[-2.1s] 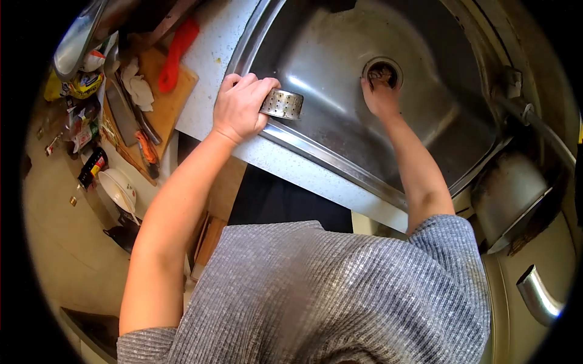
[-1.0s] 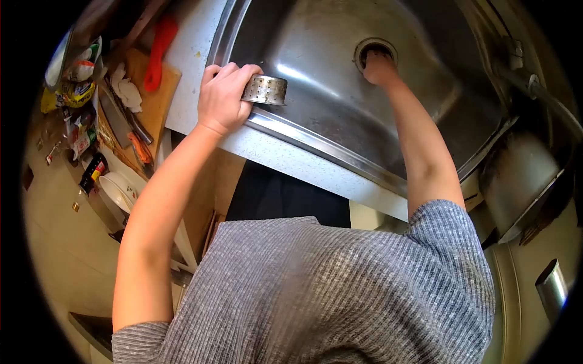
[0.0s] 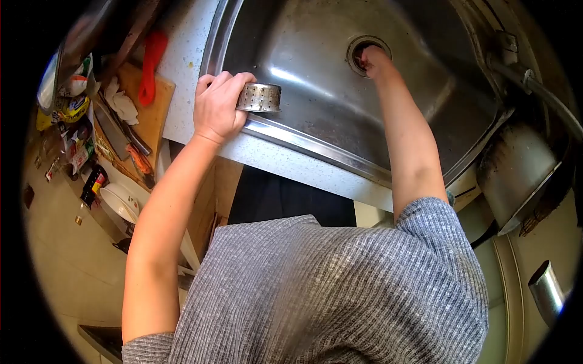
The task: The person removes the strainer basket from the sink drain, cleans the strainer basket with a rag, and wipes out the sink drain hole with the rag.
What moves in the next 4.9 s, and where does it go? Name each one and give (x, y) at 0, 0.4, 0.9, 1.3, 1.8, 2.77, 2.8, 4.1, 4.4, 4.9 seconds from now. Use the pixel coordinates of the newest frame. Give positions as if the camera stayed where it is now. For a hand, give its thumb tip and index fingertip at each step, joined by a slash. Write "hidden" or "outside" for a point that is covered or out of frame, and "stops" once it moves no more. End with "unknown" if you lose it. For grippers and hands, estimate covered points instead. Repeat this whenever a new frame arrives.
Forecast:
pink rag: (361, 60) hidden hidden hidden hidden (365, 50) (365, 50) hidden (365, 58) (403, 81)
right hand: (366, 57)/(364, 57) (363, 56)/(363, 62) (359, 59)/(363, 57) (369, 48)/(368, 48) (367, 51)/(365, 51) (364, 57)/(363, 51) (365, 54)/(364, 48) (359, 58)/(359, 55) (365, 65)/(367, 58) (423, 93)/(421, 87)

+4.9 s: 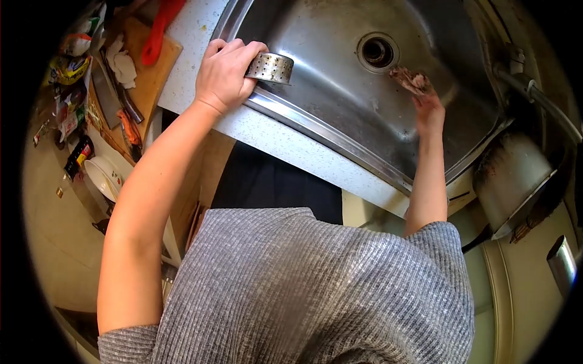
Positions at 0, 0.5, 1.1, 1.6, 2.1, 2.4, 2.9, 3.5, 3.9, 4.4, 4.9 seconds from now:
pink rag: (409, 80) (405, 83) (402, 90) (402, 89) (402, 86) (401, 89) (432, 89) (376, 48) (378, 49) (374, 53) hidden
right hand: (427, 94)/(426, 88) (427, 102)/(424, 92) (421, 92)/(418, 90) (413, 115)/(410, 101) (412, 93)/(424, 91) (414, 99)/(420, 97) (434, 95)/(439, 101) (368, 70)/(370, 57) (375, 75)/(373, 58) (392, 70)/(387, 63) (373, 57)/(373, 55)

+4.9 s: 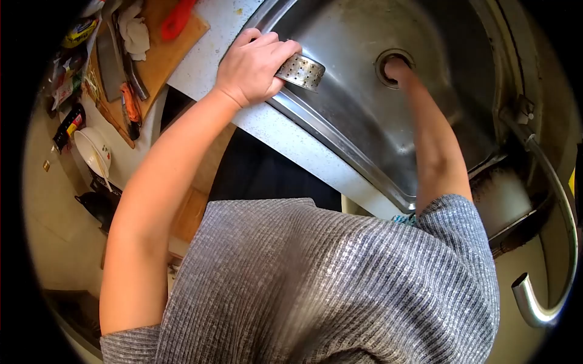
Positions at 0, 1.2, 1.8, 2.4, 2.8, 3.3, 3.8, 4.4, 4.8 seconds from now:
pink rag: hidden hidden (396, 92) (404, 108) (403, 104) (394, 66) stops
right hand: (387, 69)/(387, 66) (386, 71)/(386, 71) (410, 99)/(408, 90) (408, 103)/(408, 104) (410, 100)/(416, 100) (394, 83)/(394, 66) (387, 80)/(390, 70) (384, 70)/(384, 67) (393, 87)/(391, 69)

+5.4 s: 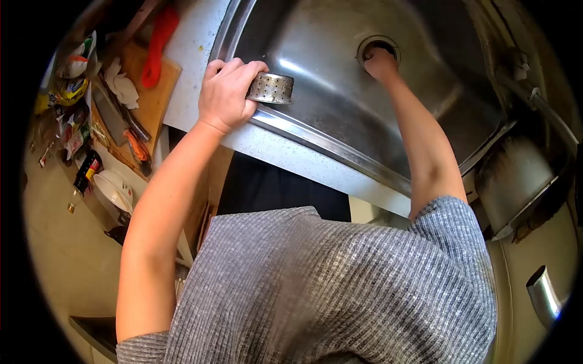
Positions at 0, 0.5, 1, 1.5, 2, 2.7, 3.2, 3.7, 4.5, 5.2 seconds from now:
pink rag: (389, 69) (400, 84) (376, 47) hidden hidden hidden (377, 48) (392, 72) (390, 84) (375, 48)
right hand: (362, 59)/(369, 58) (401, 91)/(402, 86) (368, 58)/(367, 53) (388, 71)/(388, 67) (373, 63)/(373, 66) (374, 49)/(372, 46) (383, 52)/(388, 52) (407, 74)/(405, 77) (399, 86)/(395, 87) (378, 61)/(376, 58)

